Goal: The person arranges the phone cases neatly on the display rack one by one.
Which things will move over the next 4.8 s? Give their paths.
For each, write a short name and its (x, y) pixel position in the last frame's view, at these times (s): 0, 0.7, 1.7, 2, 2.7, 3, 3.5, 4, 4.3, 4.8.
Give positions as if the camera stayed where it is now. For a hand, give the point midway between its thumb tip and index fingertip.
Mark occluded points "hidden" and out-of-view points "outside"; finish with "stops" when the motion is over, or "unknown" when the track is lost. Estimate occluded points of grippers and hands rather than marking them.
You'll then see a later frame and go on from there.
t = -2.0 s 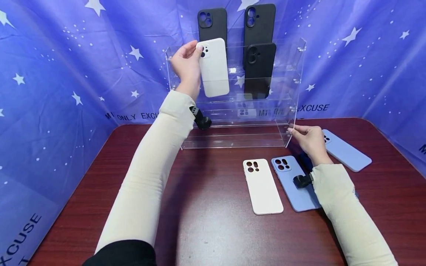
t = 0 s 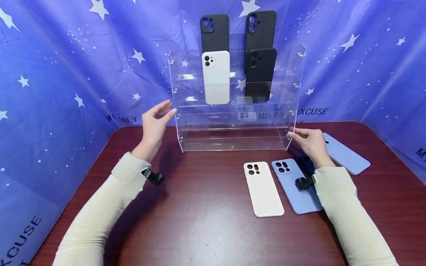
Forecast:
pale lavender-blue phone case: (345, 154) (345, 154) (337, 153) (336, 152) (334, 152) (335, 152) (334, 133) (291, 109) (263, 95) (226, 78)
left hand: (175, 105) (179, 128) (182, 131) stops
right hand: (295, 131) (328, 137) (339, 147) (338, 147) (340, 139) (339, 138) (339, 119) (309, 99) (280, 87) (244, 72)

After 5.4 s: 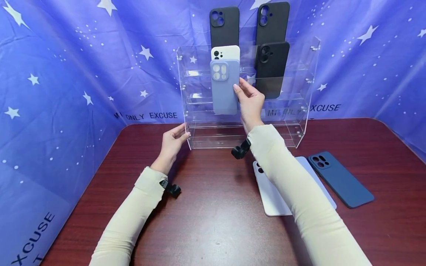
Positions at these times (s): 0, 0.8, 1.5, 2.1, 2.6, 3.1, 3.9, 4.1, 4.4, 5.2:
pale lavender-blue phone case: (225, 87) (223, 100) stops
right hand: (240, 80) (237, 94) (240, 96) (241, 95) (270, 111) (307, 148) (328, 160) (328, 160) (327, 161) (331, 150)

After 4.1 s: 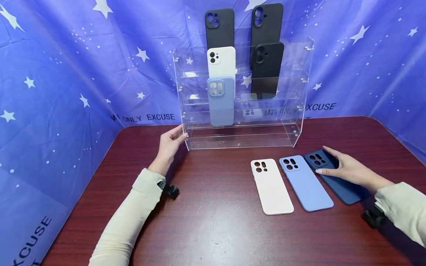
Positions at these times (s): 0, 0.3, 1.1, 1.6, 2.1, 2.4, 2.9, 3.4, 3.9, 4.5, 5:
navy blue phone case: (336, 178) (336, 178) (335, 176) (328, 160) (294, 136) (282, 116) (276, 78) (268, 82) (265, 91) (262, 99) (262, 99)
right hand: (324, 158) (323, 159) (327, 148) (320, 136) (301, 112) (297, 91) (297, 54) (288, 63) (282, 72) (278, 82) (278, 83)

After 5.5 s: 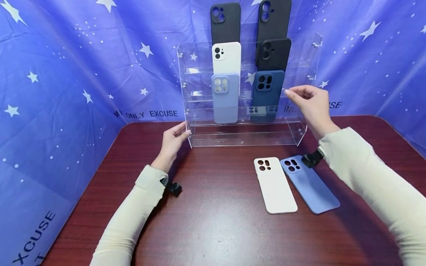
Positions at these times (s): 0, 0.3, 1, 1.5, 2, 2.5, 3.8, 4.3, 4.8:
medium blue phone case: (310, 185) (310, 185) (310, 185) (310, 185) (307, 186) (308, 186) (243, 107) (231, 111) (226, 120)
right hand: (289, 91) (289, 125) (295, 161) (296, 162) (295, 160) (301, 156) (257, 84) (244, 90) (236, 98)

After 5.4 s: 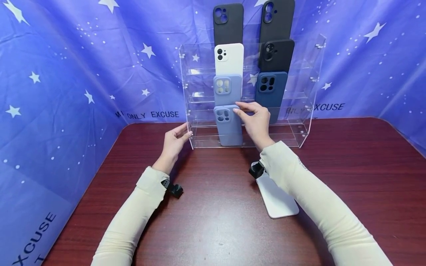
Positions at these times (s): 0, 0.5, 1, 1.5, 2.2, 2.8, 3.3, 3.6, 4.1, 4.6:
right hand: (238, 104) (241, 105) (244, 107) (259, 139) (269, 167) (267, 168) (267, 167) (265, 166) (265, 159) (269, 149)

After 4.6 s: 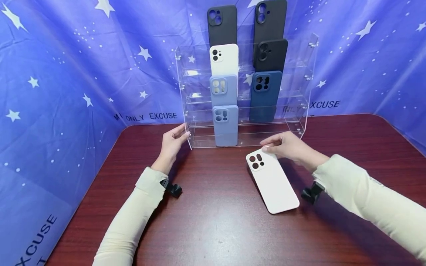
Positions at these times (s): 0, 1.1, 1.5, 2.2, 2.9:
cream phone case with large camera cutouts: (272, 181) (266, 107) (263, 119) (266, 123) (265, 123)
right hand: (266, 147) (282, 79) (274, 94) (278, 102) (280, 101)

